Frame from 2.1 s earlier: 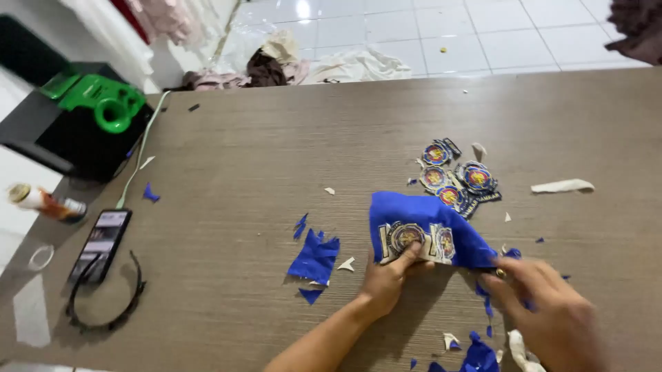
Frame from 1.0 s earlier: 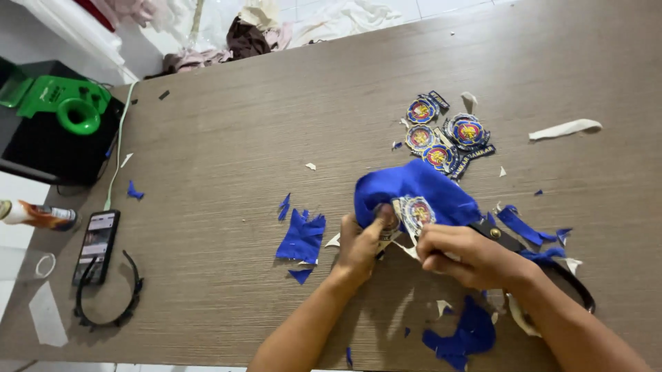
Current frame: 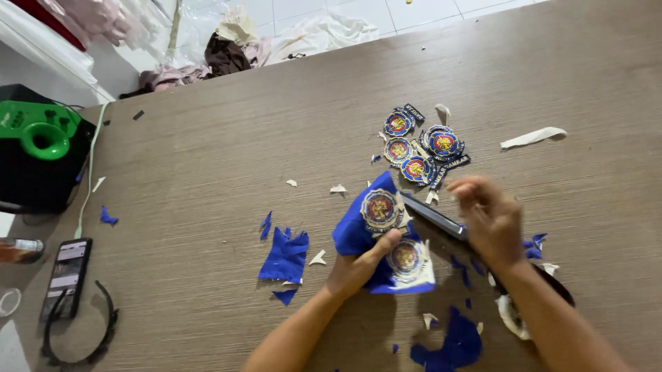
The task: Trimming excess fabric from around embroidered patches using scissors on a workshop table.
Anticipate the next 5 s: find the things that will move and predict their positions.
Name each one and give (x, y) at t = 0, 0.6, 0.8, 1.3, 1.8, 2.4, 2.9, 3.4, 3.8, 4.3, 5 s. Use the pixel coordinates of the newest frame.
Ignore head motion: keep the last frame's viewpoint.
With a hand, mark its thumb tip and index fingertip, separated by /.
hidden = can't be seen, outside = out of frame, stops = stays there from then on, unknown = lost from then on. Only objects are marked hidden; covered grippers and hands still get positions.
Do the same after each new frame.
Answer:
blue fabric piece with embroidered patches: (385, 232) (386, 238) (384, 237) (368, 234) (379, 236) (383, 240) stops
left hand: (401, 244)/(388, 209) (402, 238)/(398, 203) (395, 240)/(391, 215) (375, 216)/(376, 210) (400, 245)/(389, 214) (391, 253)/(391, 228) (397, 251)/(398, 218) (399, 257)/(399, 233) (395, 251)/(392, 221) (402, 256)/(396, 220) (399, 239)/(392, 201)
right hand: (460, 186)/(456, 193) (409, 228)/(407, 206) (407, 226)/(410, 201) (416, 247)/(420, 247) (402, 231)/(399, 230) (403, 231)/(402, 236) (405, 233)/(404, 234) (405, 245)/(411, 241) (400, 241)/(397, 234) (406, 230)/(404, 228) (440, 200)/(446, 202)

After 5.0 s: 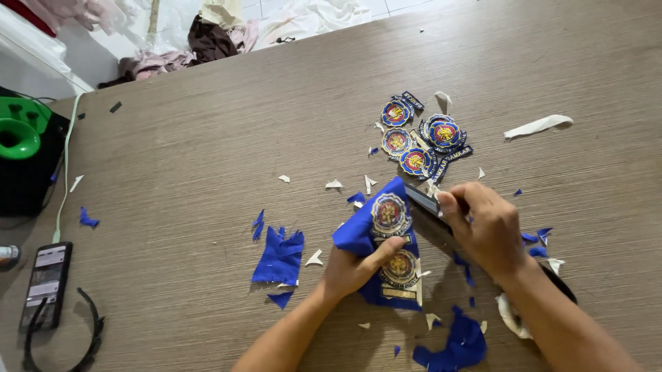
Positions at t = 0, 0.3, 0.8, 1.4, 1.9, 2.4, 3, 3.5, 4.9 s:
blue fabric piece with embroidered patches: (386, 238) (386, 242) (389, 234) (386, 233) (395, 232) (386, 230) (391, 254) (375, 204) (367, 236)
left hand: (401, 241)/(394, 200) (401, 243)/(396, 200) (409, 243)/(392, 221) (400, 247)/(382, 262) (401, 245)/(393, 253) (392, 231)/(387, 246) (393, 229)/(388, 247) (348, 203)/(354, 194) (396, 226)/(388, 223)
right hand: (443, 197)/(450, 199) (414, 221)/(410, 214) (415, 228)/(412, 223) (405, 233)/(408, 235) (418, 224)/(416, 225) (404, 232)/(403, 223) (425, 223)/(417, 225) (424, 214)/(427, 180) (404, 235)/(402, 230)

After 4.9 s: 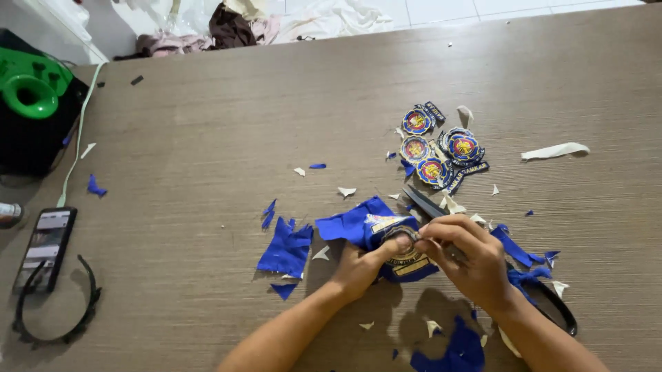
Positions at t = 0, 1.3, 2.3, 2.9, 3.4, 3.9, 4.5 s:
blue fabric piece with embroidered patches: (381, 236) (378, 229) (371, 231) (373, 231) (374, 233) (373, 230) (367, 228)
right hand: (421, 239)/(420, 233) (432, 239)/(428, 234) (424, 232)/(425, 227) (424, 234)/(425, 224) (426, 229)/(427, 219) (425, 229)/(423, 228) (419, 241)/(426, 238)

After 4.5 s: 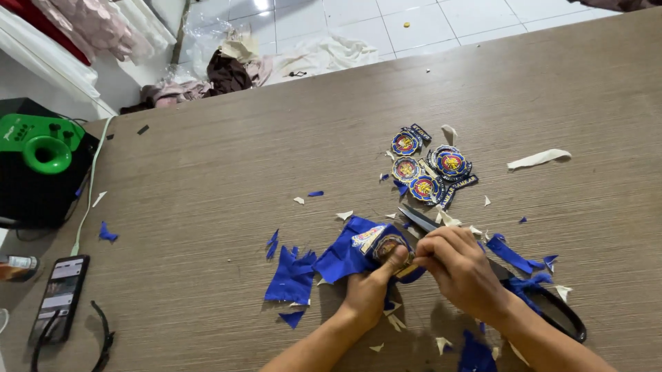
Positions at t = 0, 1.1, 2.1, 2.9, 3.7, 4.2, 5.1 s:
blue fabric piece with embroidered patches: (366, 250) (372, 242) (382, 247) (395, 251) (427, 241) (423, 243) (411, 242)
left hand: (403, 248)/(398, 242) (403, 246)/(401, 236) (414, 264)/(405, 234) (403, 258)/(403, 239) (430, 264)/(413, 257) (420, 283)/(419, 261) (420, 259)/(410, 255)
right hand: (416, 257)/(423, 254) (411, 258)/(416, 235) (438, 240)/(437, 238) (424, 261)/(431, 249) (452, 221)/(448, 230) (454, 220)/(446, 222) (449, 224)/(451, 225)

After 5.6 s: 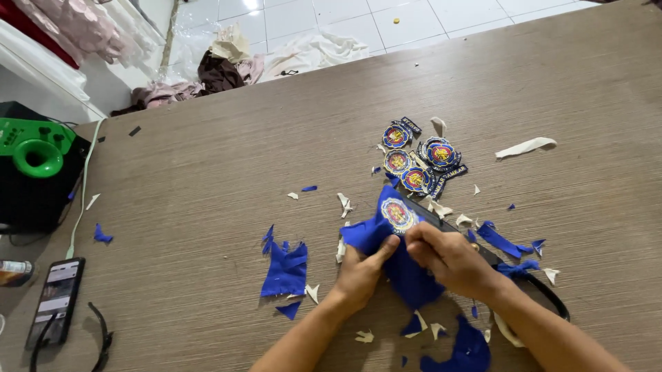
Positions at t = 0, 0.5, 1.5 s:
blue fabric piece with embroidered patches: (398, 243) (392, 233) (418, 244)
left hand: (396, 237)/(395, 230) (393, 236)/(384, 205) (404, 252)/(388, 253)
right hand: (410, 246)/(412, 251) (425, 229)/(417, 205) (439, 218)/(447, 192)

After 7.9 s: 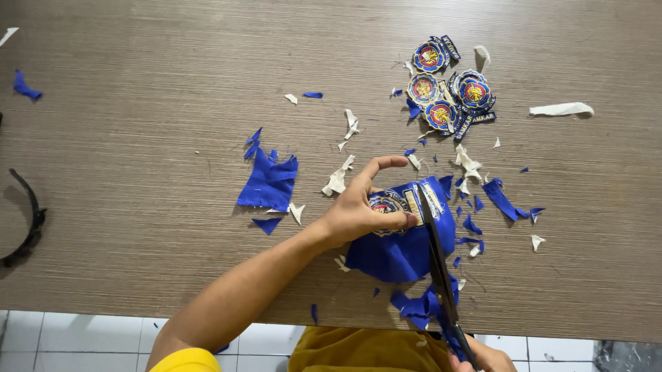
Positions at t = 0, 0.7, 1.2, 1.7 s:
left hand: (414, 220)/(408, 166) (412, 224)/(399, 181) (415, 208)/(411, 209) (414, 210)/(411, 209)

